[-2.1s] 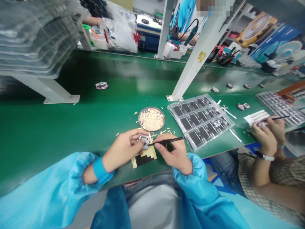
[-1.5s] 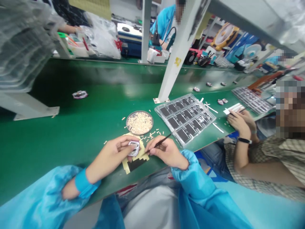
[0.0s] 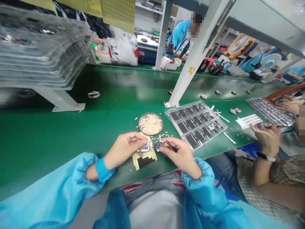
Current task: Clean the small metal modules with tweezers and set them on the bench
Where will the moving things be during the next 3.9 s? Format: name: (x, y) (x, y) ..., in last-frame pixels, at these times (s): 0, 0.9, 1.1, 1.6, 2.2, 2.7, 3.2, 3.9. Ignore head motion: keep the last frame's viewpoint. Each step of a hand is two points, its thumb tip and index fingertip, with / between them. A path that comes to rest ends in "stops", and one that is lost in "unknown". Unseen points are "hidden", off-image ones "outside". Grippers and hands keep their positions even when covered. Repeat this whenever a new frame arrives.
black tweezers: (170, 146) (163, 143) (165, 142) (165, 141) (162, 141) (162, 140) (161, 140) (158, 144)
small metal watch-case module: (144, 146) (149, 143) (149, 143) (149, 143) (150, 144) (151, 145) (151, 144) (146, 145)
small black display panel: (158, 145) (149, 142) (150, 143) (149, 144) (149, 145) (151, 145) hidden hidden
left hand: (150, 141)/(147, 142) (151, 147)/(152, 137) (152, 149)/(152, 138) (151, 148)/(153, 136) (152, 150)/(154, 137) (152, 153)/(156, 139) (147, 147)/(153, 143) (145, 147)/(150, 141)
right hand: (160, 149)/(161, 141) (150, 147)/(159, 145) (152, 146)/(160, 144) (151, 145)/(160, 144) (149, 147)/(153, 139) (149, 146)/(154, 145) (146, 146)/(155, 147) (151, 147)/(150, 144)

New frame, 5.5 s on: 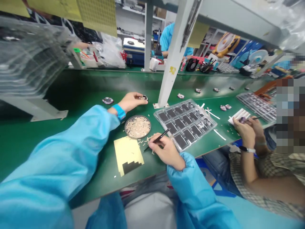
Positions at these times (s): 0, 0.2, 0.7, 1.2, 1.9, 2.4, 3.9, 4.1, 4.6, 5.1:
black tweezers: (157, 139) (151, 145) (152, 148) (155, 145) (153, 147) (155, 146) (148, 148) (147, 149) (146, 148) (151, 141)
small metal watch-case module: (143, 98) (126, 135) (122, 153) (127, 151) (125, 151) (122, 150) (113, 153) (112, 154) (114, 154) (119, 153)
left hand: (147, 107)/(143, 100) (138, 137)/(140, 124) (137, 151)/(139, 146) (137, 150)/(139, 145) (135, 152)/(139, 146) (136, 150)/(140, 145) (134, 151)/(140, 143) stops
right hand: (150, 143)/(150, 144) (143, 152)/(143, 150) (146, 152)/(146, 151) (146, 149)/(145, 147) (144, 153)/(144, 149) (143, 153)/(144, 152) (137, 150)/(138, 147) (136, 151)/(135, 148) (136, 150)/(135, 148) (143, 142)/(144, 141)

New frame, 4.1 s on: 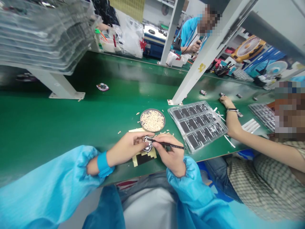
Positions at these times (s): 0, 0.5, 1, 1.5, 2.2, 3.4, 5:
black tweezers: (167, 144) (166, 143) (170, 137) (222, 111) (218, 110) (163, 130) (158, 132)
small metal watch-case module: (147, 144) (147, 144) (149, 143) (147, 138) (146, 143) (147, 133) (151, 138)
small black display panel: hidden hidden hidden hidden (215, 113) (148, 134) hidden
left hand: (152, 143)/(156, 137) (151, 143)/(154, 135) (154, 143)/(155, 135) (149, 137)/(147, 130) (151, 139)/(149, 135) (148, 139)/(148, 125) unknown
right hand: (154, 144)/(155, 141) (155, 143)/(155, 141) (163, 136)/(162, 136) (217, 113)/(216, 116) (215, 114)/(218, 111) (151, 134)/(153, 139) (148, 151)/(146, 137)

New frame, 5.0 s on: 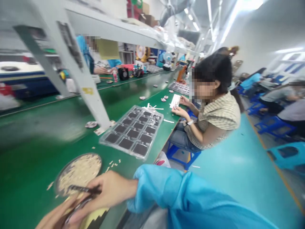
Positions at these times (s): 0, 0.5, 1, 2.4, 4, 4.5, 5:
black tweezers: (85, 190) (95, 180) (104, 172) (81, 193) (65, 188) (74, 188) (76, 188)
small metal watch-case module: (76, 209) (80, 209) (82, 209) (73, 210) (68, 207) stops

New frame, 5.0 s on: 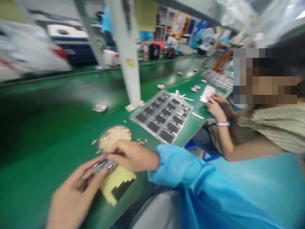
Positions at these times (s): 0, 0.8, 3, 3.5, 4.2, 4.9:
black tweezers: (112, 153) (112, 153) (147, 146) (142, 159) (139, 163) (142, 165)
small metal watch-case module: (104, 166) (74, 185) outside stops
small metal watch-case module: (100, 108) (100, 108) hidden (116, 169) (129, 169) (127, 169)
left hand: (107, 169)/(104, 160) (101, 171)/(105, 159) unknown
right hand: (106, 160)/(108, 157) (107, 164)/(105, 159) (142, 148)/(143, 153) (133, 171)/(132, 169) (129, 178)/(128, 175) (131, 172)/(128, 171)

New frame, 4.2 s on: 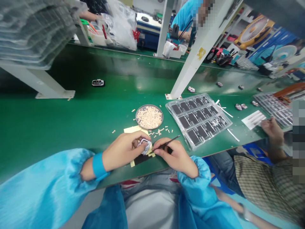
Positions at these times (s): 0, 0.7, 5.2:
black tweezers: (166, 144) (171, 146) (167, 135)
right hand: (154, 150)/(153, 148) (158, 147)/(158, 144) (151, 145)/(158, 138)

